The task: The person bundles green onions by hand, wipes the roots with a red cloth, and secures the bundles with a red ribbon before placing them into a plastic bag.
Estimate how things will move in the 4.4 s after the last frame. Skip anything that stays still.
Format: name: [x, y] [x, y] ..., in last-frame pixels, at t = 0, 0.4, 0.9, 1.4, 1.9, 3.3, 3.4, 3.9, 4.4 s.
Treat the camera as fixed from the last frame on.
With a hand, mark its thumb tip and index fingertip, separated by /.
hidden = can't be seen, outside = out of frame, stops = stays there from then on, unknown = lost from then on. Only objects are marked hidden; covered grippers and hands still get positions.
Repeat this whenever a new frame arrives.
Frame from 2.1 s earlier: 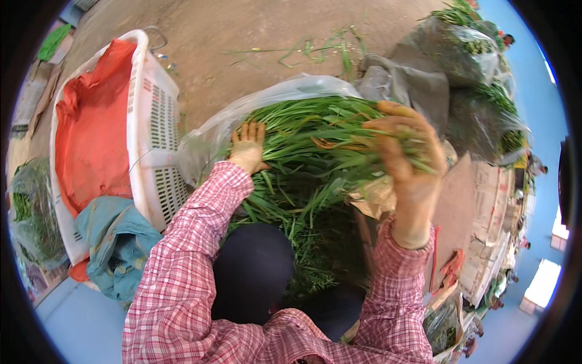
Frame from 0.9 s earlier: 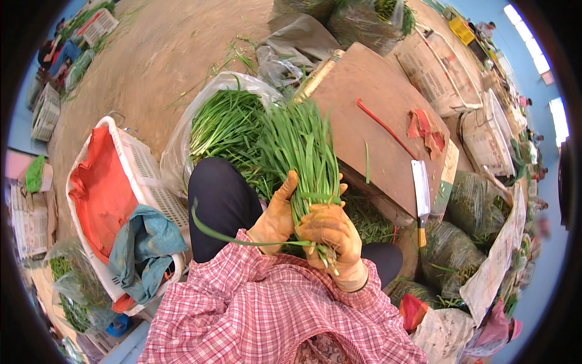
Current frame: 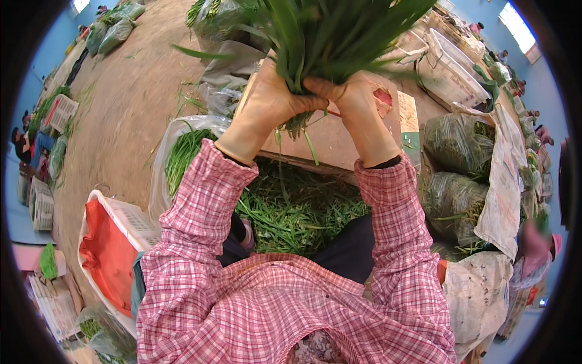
bunch of green onions: [314, 55] [309, 61] [308, 62] [239, 95] [213, 128] [196, 146] [192, 139] [200, 143] [202, 136]
left hand: [326, 101]/[316, 63] [319, 83]/[315, 61] [308, 80]/[309, 63] [237, 80]/[240, 61] [203, 99]/[207, 93] [163, 119]/[165, 106] [161, 116]/[165, 107] [173, 121]/[173, 112] [177, 116]/[178, 109]
right hand: [305, 79]/[311, 52] [297, 83]/[302, 66] [290, 82]/[287, 60] [351, 153]/[349, 137] [337, 193]/[340, 173] [288, 196]/[285, 197] [317, 186]/[311, 189] [335, 175]/[327, 178] [319, 178]/[305, 181]

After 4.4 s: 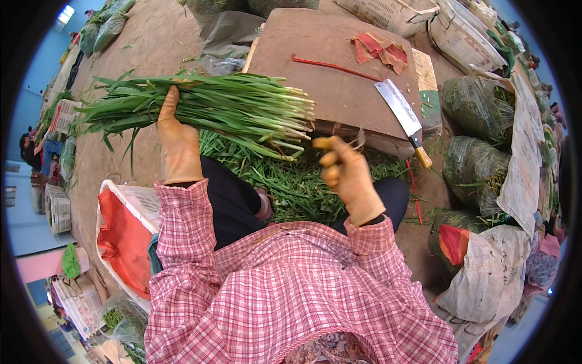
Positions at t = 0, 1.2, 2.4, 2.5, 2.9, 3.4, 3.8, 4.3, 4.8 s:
bunch of green onions: [205, 105] [213, 106] [207, 110] [205, 111] [199, 112] [204, 115] [197, 125] [211, 146] [208, 152]
left hand: [175, 88]/[176, 81] [181, 91]/[184, 84] [178, 97]/[183, 90] [175, 97]/[180, 90] [165, 98]/[169, 93] [160, 102]/[165, 95] [148, 116]/[151, 105] [154, 128]/[155, 112] [156, 135]/[159, 105]
right hand: [336, 139]/[321, 142] [274, 165]/[276, 162] [275, 156]/[275, 162] [296, 150]/[290, 155] [319, 168]/[324, 145] [306, 145]/[317, 116] [360, 142]/[347, 145] [333, 147]/[325, 145] [286, 159]/[263, 147]

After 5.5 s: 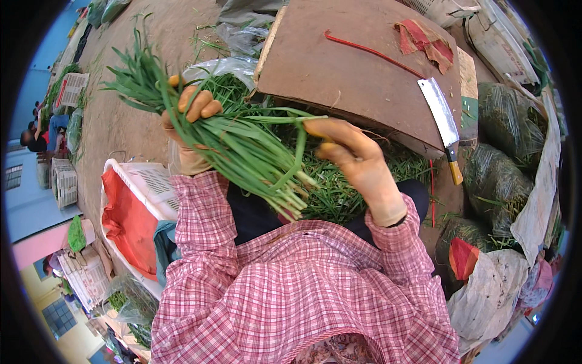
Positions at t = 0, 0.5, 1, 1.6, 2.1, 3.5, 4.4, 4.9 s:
bunch of green onions: [218, 135] [224, 122] [221, 114] [231, 108] [238, 107] [220, 100] [223, 97] [230, 97]
left hand: [168, 112]/[174, 78] [195, 108]/[203, 72] [186, 99]/[191, 68] [207, 87]/[210, 60] [209, 89]/[209, 61] [217, 96]/[225, 63] [224, 95]/[227, 63] [230, 94]/[233, 62]
right hand: [324, 149]/[316, 132] [351, 152]/[348, 147] [306, 170]/[293, 142] [397, 192]/[398, 188] [354, 147]/[353, 147] [299, 145]/[297, 130] [282, 144]/[274, 129] [306, 126]/[307, 123]

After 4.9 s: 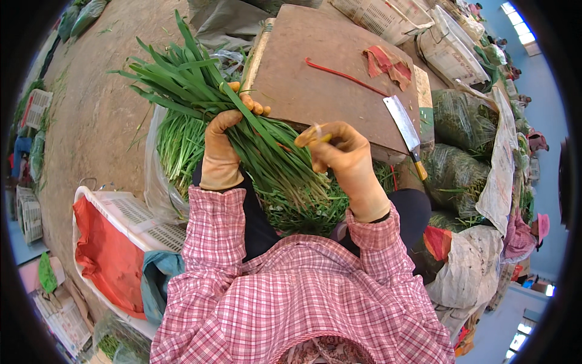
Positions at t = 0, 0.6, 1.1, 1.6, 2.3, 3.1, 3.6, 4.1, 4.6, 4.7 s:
bunch of green onions: [235, 118] [259, 124] [261, 134] [249, 136] [256, 125] [256, 131] [266, 132] [266, 139] [251, 135] [257, 135]
left hand: [238, 115]/[237, 85] [268, 120]/[269, 92] [239, 110]/[236, 85] [209, 110]/[217, 100] [223, 98]/[225, 89] [239, 110]/[239, 101] [262, 118]/[244, 105] [237, 110]/[241, 103] [225, 110]/[226, 102] [232, 110]/[231, 102]
right hand: [310, 143]/[308, 141] [317, 134]/[311, 136] [369, 171]/[366, 164] [382, 181]/[374, 184] [357, 175]/[353, 174] [374, 187]/[370, 178] [331, 160]/[333, 154] [373, 175]/[371, 172] [365, 165]/[376, 146] [347, 169]/[353, 152]

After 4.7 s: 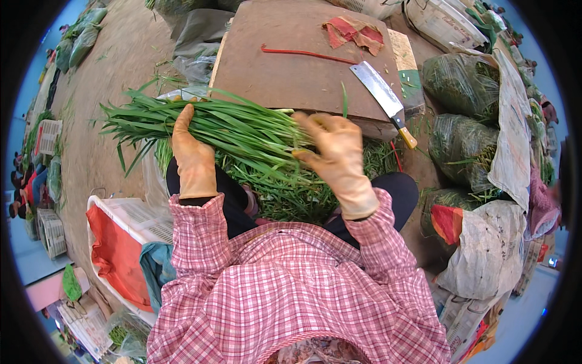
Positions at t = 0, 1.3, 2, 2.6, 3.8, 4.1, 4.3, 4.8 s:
bunch of green onions: [216, 126] [200, 114] [217, 125] [214, 99] [216, 89] [215, 89] stops
red cloth: [353, 35] [353, 35] [353, 35] [350, 33] [285, 86] [262, 80] [293, 80] [270, 96]
left hand: [188, 108]/[189, 102] [170, 97]/[169, 89] [184, 106]/[184, 98] [174, 85]/[176, 79] [193, 78]/[183, 75] stops
right hand: [308, 145]/[307, 125] [294, 143]/[302, 136] [338, 163]/[334, 160] [347, 35]/[357, 19] [292, 90]/[286, 86] [274, 81]/[266, 80] [299, 84]/[288, 79] [293, 96]/[281, 87]

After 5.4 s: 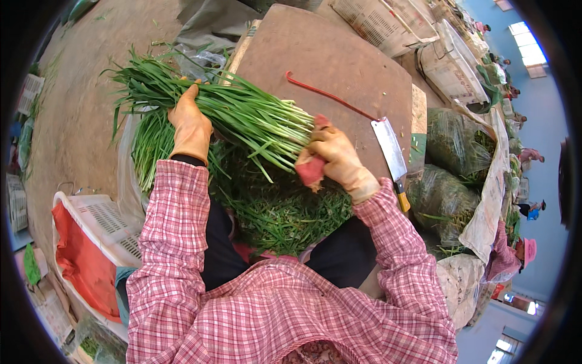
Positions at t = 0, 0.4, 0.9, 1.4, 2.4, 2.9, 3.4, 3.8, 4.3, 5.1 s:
bunch of green onions: [218, 105] [215, 109] [227, 124] [221, 151] [205, 195] [210, 194] [220, 180] [233, 137] [231, 131] [225, 120]
red cloth: [312, 159] [297, 129] [315, 179] [342, 218] [347, 241] [335, 245] [341, 213] [366, 202] [404, 226] [420, 234]
left hand: [195, 86]/[185, 80] [185, 85]/[184, 77] [176, 98]/[175, 84] [144, 125]/[142, 105] [129, 183]/[120, 143] [133, 172]/[128, 138] [145, 139]/[146, 112] [174, 105]/[168, 92] [168, 104]/[163, 97] [166, 91]/[160, 86]
right hand: [323, 159]/[312, 148] [307, 135]/[305, 120] [337, 170]/[333, 152] [345, 203]/[347, 191] [338, 229]/[343, 214] [323, 240]/[331, 220] [313, 220]/[311, 203] [331, 201]/[338, 193] [402, 204]/[398, 192] [394, 223]/[390, 212]

